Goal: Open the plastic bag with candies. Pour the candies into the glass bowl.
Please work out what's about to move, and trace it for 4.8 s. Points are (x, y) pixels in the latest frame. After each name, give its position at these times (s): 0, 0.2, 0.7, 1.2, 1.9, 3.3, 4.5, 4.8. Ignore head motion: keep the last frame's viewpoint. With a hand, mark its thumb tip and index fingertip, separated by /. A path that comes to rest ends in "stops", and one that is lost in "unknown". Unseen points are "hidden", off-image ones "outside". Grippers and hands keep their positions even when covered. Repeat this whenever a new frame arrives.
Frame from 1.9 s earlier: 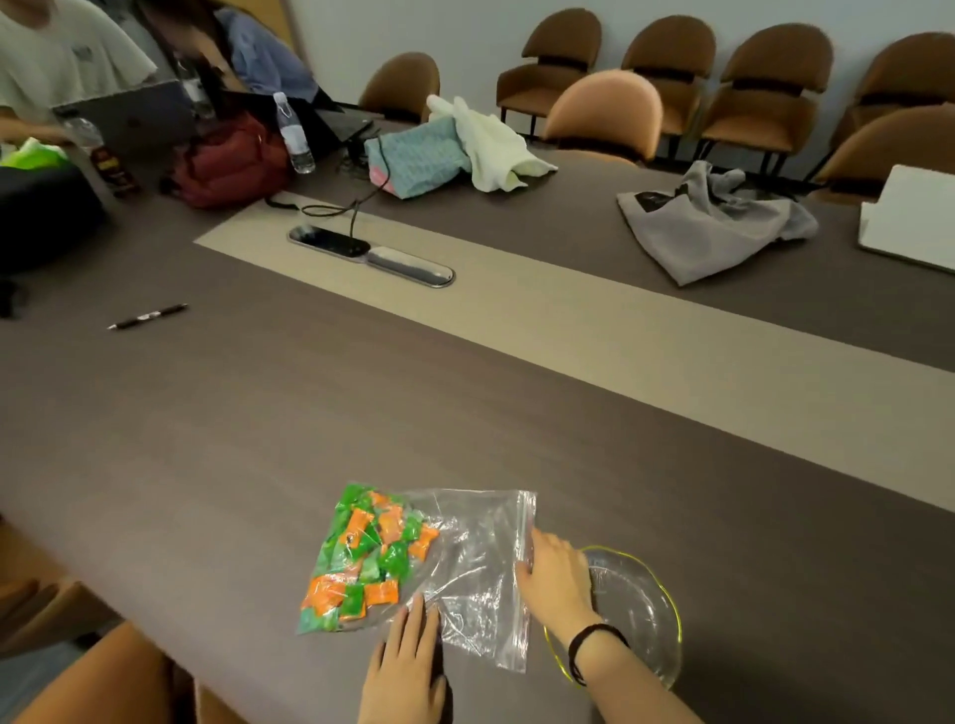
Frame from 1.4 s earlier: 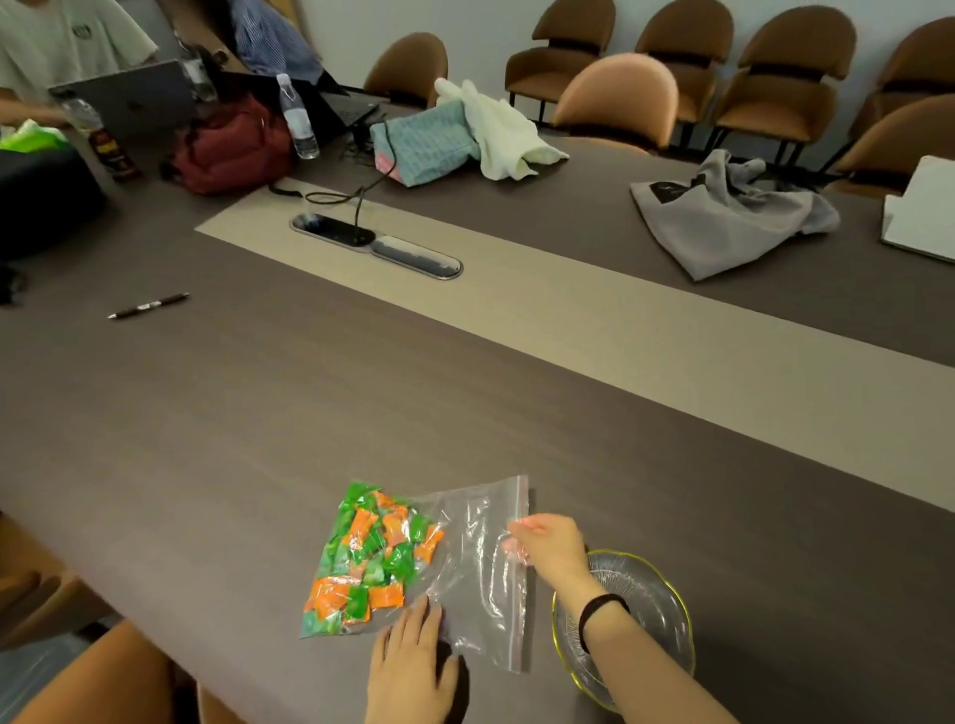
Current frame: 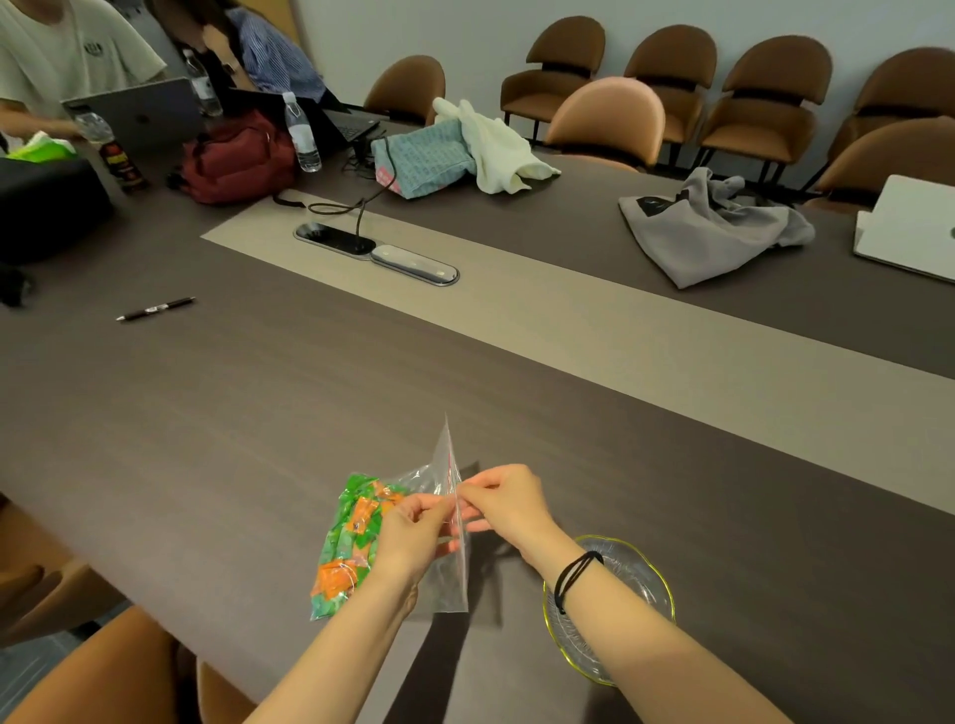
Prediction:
clear plastic zip bag: (403, 534) (402, 537) (420, 519) (423, 520) (460, 538) (556, 527) (623, 520) (635, 531)
pile of orange and green candies: (354, 543) (352, 546) (389, 553) (380, 546) (405, 550) (544, 539) (632, 584) (643, 594)
left hand: (455, 499)/(457, 510) (451, 503)/(453, 512) (389, 483)/(389, 494) (372, 452)/(387, 464) (390, 546)/(390, 543) (538, 480)/(540, 474) (659, 473)/(613, 499) (682, 484)/(660, 491)
right hand: (461, 493)/(453, 500) (469, 498)/(458, 514) (536, 496)/(526, 505) (450, 455)/(452, 461) (542, 454)/(526, 459) (682, 550)/(658, 540) (683, 565)/(675, 549) (690, 573)/(677, 560)

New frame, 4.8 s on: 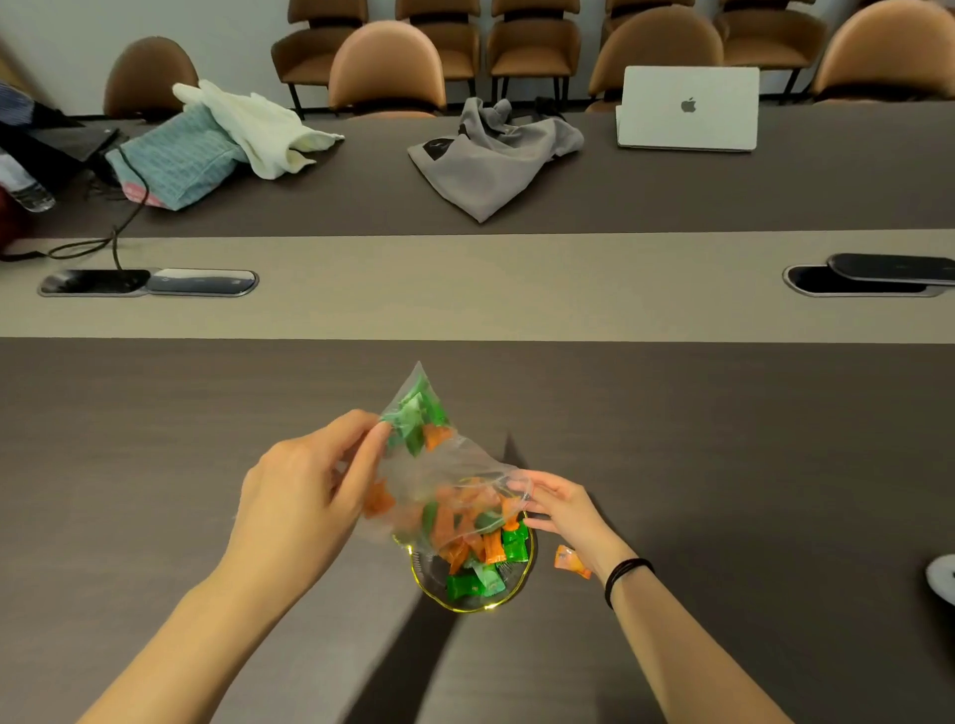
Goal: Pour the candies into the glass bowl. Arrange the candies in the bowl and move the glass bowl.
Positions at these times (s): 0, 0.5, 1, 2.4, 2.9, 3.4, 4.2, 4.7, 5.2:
clear plastic zip bag: (433, 475) (434, 480) (444, 489) hidden hidden (251, 541) stops
gold-rimmed glass bowl: (473, 554) (473, 554) (473, 554) (473, 554) (473, 554) (473, 554) (476, 533) stops
orange wrapped candy: (571, 561) (571, 561) (571, 561) (571, 556) (480, 538) stops
orange wrapped candy: hidden hidden hidden (418, 517) (418, 517) (418, 517) (418, 517) (424, 485) (415, 503)
left hand: (383, 429)/(386, 440) (409, 428)/(411, 425) (433, 419)/(451, 421) unknown
right hand: (518, 484)/(506, 477) (516, 483)/(512, 469) (477, 408)/(473, 399) (569, 568)/(567, 549) (469, 533)/(484, 526) (524, 525)/(541, 500) (532, 534)/(521, 513) stops

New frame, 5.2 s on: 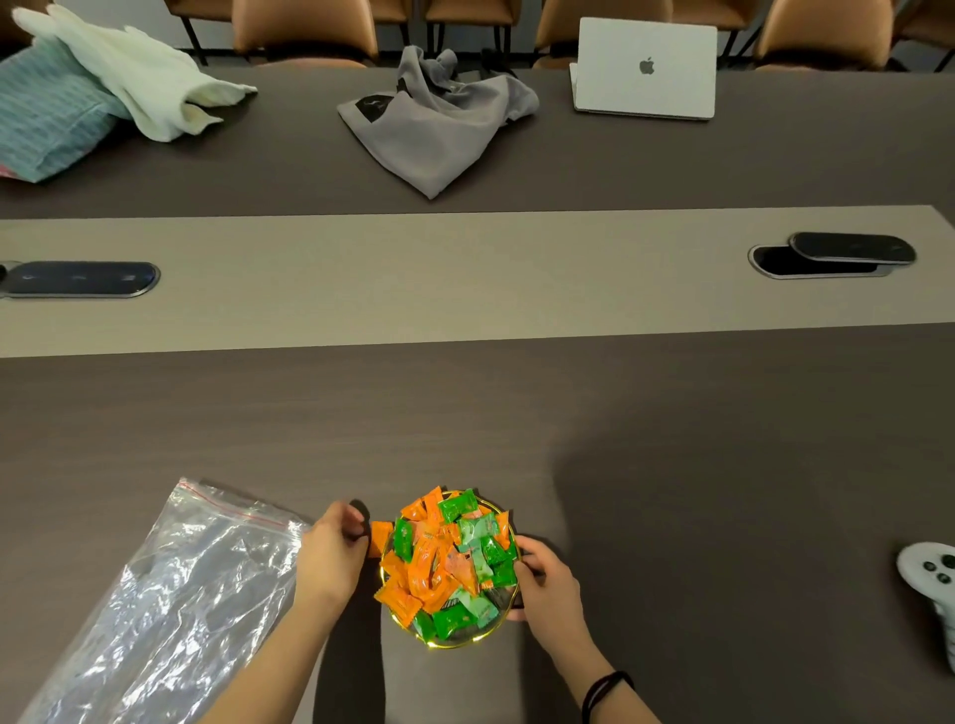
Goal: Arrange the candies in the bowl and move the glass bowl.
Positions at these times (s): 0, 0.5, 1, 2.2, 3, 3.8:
gold-rimmed glass bowl: (449, 572) (462, 576) stops
pile of orange and green candies: (446, 564) (459, 570) (471, 568) stops
left hand: (363, 539)/(364, 525) (394, 550)/(388, 518) (482, 605)/(486, 558) (480, 526)/(470, 481) (477, 571)/(488, 537) (429, 561)/(435, 517)
right hand: (519, 566)/(505, 543) (530, 573)/(515, 548) (534, 574)/(518, 552) (529, 569)/(516, 547) (533, 564)/(516, 543) (534, 589)/(529, 564)

